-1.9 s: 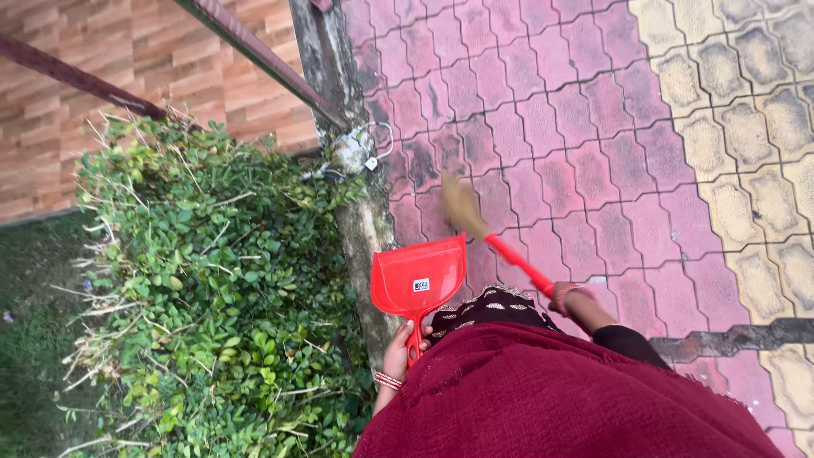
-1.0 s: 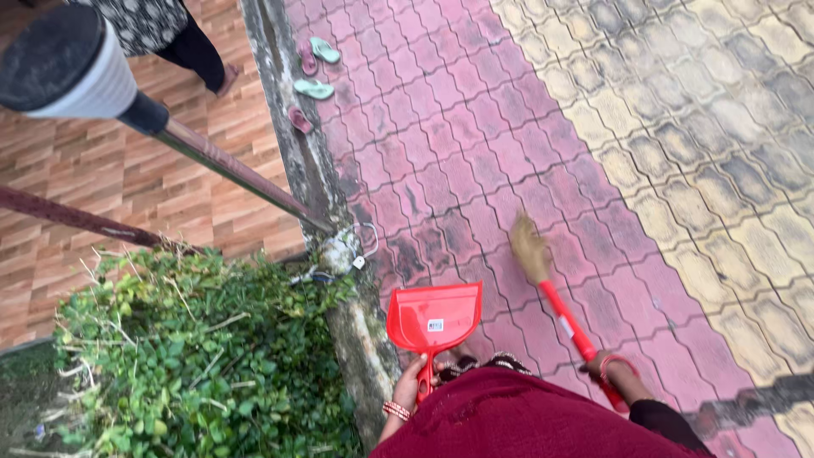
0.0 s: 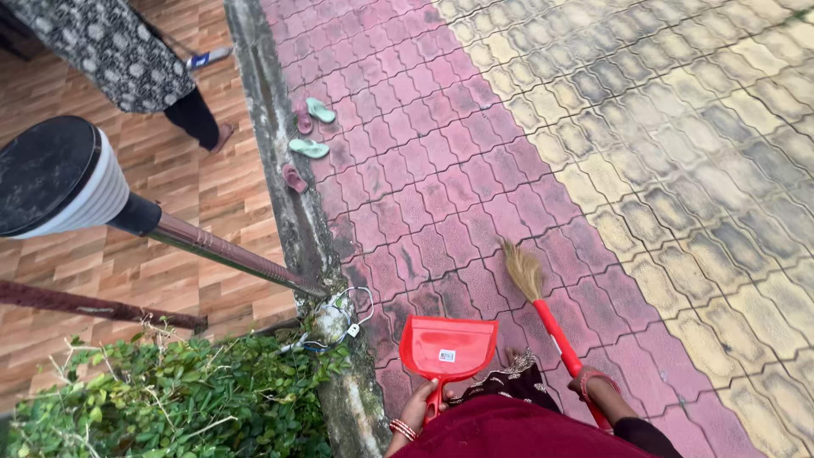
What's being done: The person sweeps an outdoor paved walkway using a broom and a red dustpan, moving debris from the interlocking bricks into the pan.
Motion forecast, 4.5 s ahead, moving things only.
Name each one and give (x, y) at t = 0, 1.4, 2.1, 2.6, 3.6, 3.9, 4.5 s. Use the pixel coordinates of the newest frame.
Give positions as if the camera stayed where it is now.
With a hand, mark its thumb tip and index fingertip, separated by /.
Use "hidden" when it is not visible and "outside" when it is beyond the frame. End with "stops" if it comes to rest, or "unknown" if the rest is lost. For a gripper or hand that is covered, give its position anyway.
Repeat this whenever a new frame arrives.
red plastic dustpan: (448, 350) (465, 294) (461, 272) (437, 257) (401, 233) (398, 207) (414, 180)
grass broom with red handle: (544, 313) (503, 290) (533, 241) (474, 259) (422, 219) (475, 163) (442, 183)
left hand: (437, 374)/(447, 374) (463, 329)/(470, 327) (455, 303)/(462, 303) (430, 283)/(437, 283) (395, 258)/(404, 258) (397, 231)/(403, 230) (415, 199)/(423, 198)
right hand: (563, 391)/(574, 390) (563, 307)/(557, 302) (564, 297)/(579, 297) (530, 287)/(527, 276) (488, 246)/(486, 237) (503, 210)/(515, 211) (487, 187)/(491, 183)

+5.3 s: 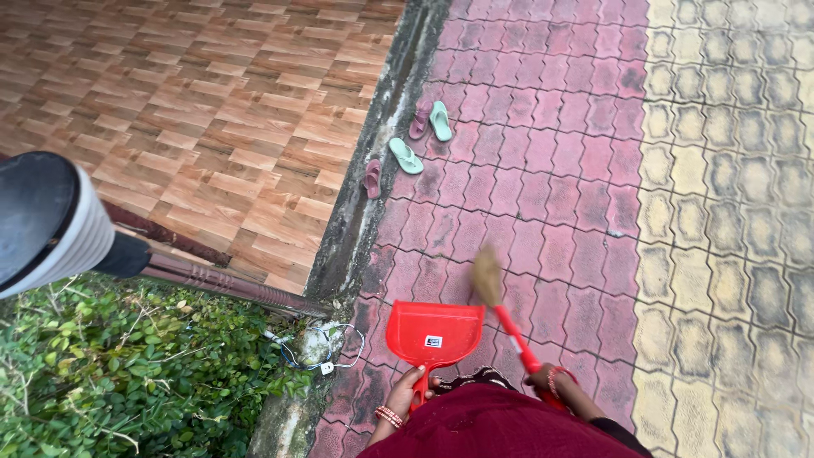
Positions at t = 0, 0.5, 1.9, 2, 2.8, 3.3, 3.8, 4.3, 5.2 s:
red plastic dustpan: (434, 336) (452, 297) (435, 293) (444, 286) (474, 279) (475, 271) (478, 274) (502, 271) (557, 224)
grass broom with red handle: (504, 318) (508, 302) (492, 303) (471, 305) (546, 272) (536, 249) (535, 268) (567, 256) (581, 249)
left hand: (422, 362)/(432, 362) (442, 331)/(448, 327) (422, 329)/(426, 328) (431, 323)/(435, 320) (459, 310)/(465, 309) (463, 307)/(466, 303) (460, 303)/(467, 305) (480, 296)/(486, 300) (523, 230)/(525, 238)
right hand: (516, 381)/(528, 386) (514, 360)/(523, 354) (480, 348)/(484, 352) (481, 341)/(482, 343) (533, 307)/(537, 309) (544, 302)/(544, 306) (525, 307)/(530, 311) (568, 318)/(569, 322) (563, 299)/(563, 303)

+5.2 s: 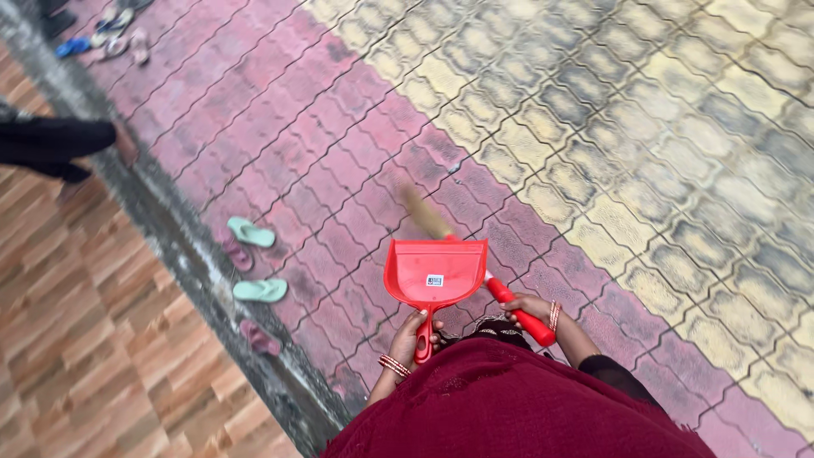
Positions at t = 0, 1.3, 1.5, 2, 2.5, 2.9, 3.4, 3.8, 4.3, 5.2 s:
red plastic dustpan: (435, 275) (457, 185) (469, 170) (480, 152) (427, 103) (444, 108) (458, 96) (486, 60) (510, 28) outside
grass broom with red handle: (466, 254) (580, 202) (547, 197) (534, 158) (467, 152) (471, 126) (533, 150) (486, 92) (608, 116) (579, 50)
left hand: (421, 312)/(429, 311) (431, 210)/(438, 214) (441, 194)/(449, 198) (444, 166)/(446, 176) (398, 116)/(401, 125) (412, 118)/(417, 126) (427, 100)/(430, 112) (455, 67)/(461, 78) (478, 38)/(480, 49) outside/(500, 4)
right hand: (499, 306)/(502, 305) (540, 235)/(546, 242) (519, 237)/(520, 241) (512, 224)/(517, 223) (438, 197)/(446, 201) (441, 183)/(453, 185) (483, 177)/(485, 184) (481, 126)/(482, 130) (554, 140)/(555, 149) (534, 83)/(534, 90)

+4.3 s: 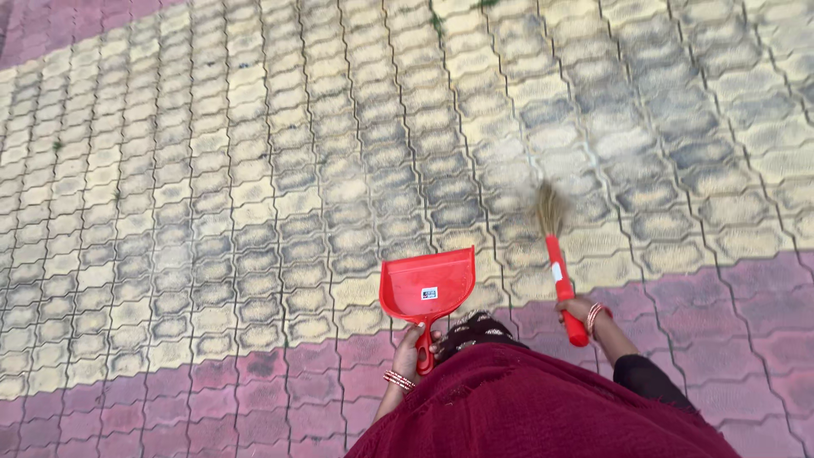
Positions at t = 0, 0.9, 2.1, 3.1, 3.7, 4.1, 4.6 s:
red plastic dustpan: (429, 288) (398, 255) (325, 238) (343, 182) (352, 164) (360, 157) (351, 162)
grass broom with red handle: (553, 249) (481, 237) (423, 196) (442, 148) (373, 176) (441, 128) (375, 164)
left hand: (420, 324)/(428, 325) (387, 278)/(399, 279) (318, 256)/(332, 257) (335, 200)/(348, 202) (347, 182)/(356, 185) (353, 175)/(363, 179) (344, 179)/(354, 182)
right hand: (547, 306)/(552, 307) (483, 290)/(488, 292) (414, 234)/(420, 236) (438, 194)/(444, 196) (403, 199)/(406, 201) (440, 173)/(447, 174) (400, 189)/(404, 191)

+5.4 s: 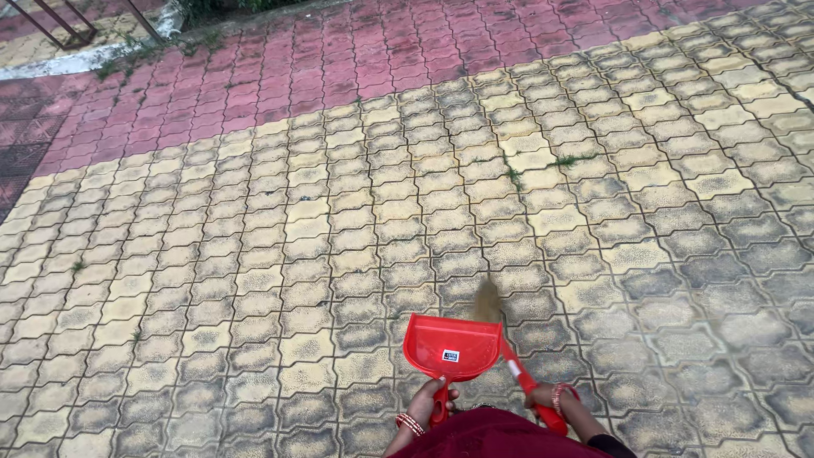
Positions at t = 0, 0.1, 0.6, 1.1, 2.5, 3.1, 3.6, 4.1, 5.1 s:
red plastic dustpan: (452, 350) (447, 344) (431, 335) (424, 300) (440, 268) (442, 261) (441, 264) (439, 266) (402, 236)
grass broom with red handle: (505, 347) (472, 350) (483, 295) (456, 300) (478, 243) (477, 261) (470, 245) (497, 244) (458, 229)
left hand: (443, 374)/(452, 377) (439, 369)/(447, 371) (422, 358)/(431, 361) (416, 323)/(429, 324) (435, 294)/(444, 296) (435, 287)/(443, 289) (435, 289)/(444, 291) (435, 290)/(443, 293) (395, 259)/(402, 262)
right hand: (519, 404)/(525, 405) (497, 406)/(503, 407) (496, 356)/(498, 352) (474, 337)/(477, 338) (510, 284)/(511, 281) (498, 300)/(503, 300) (507, 285)/(506, 281) (512, 285)/(518, 285) (472, 268)/(477, 265)

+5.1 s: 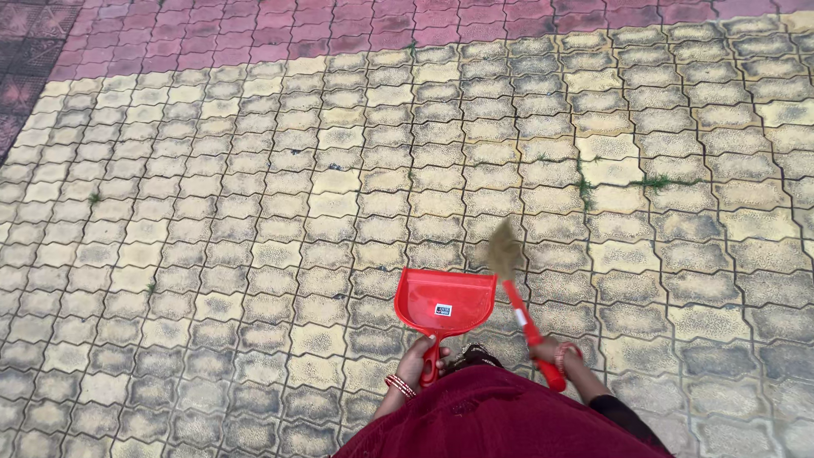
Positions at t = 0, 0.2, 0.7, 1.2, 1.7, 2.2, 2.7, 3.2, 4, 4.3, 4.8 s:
red plastic dustpan: (444, 304) (431, 291) (425, 270) (413, 225) (420, 183) (430, 159) (426, 145) (396, 110) (393, 73) (412, 54) (406, 39)
grass broom with red handle: (513, 294) (457, 296) (515, 238) (444, 231) (522, 169) (463, 181) (528, 149) (415, 149) (439, 105) (439, 92) (485, 60)
left hand: (430, 337)/(437, 336) (417, 321)/(424, 324) (409, 297)/(418, 298) (401, 253)/(410, 252) (409, 209)/(418, 213) (420, 185)/(426, 188) (412, 168)/(420, 173) (381, 130)/(389, 137) (379, 91)/(388, 98) (397, 72)/(405, 79) (395, 56)/(403, 65)
right hand: (522, 355)/(526, 346) (479, 351)/(484, 342) (505, 304)/(514, 298) (472, 276)/(472, 268) (525, 227)/(533, 221) (505, 219)/(502, 205) (526, 199)/(538, 196) (462, 177)/(458, 168) (469, 139)/(473, 132) (486, 118)/(483, 109) (501, 93)/(509, 89)

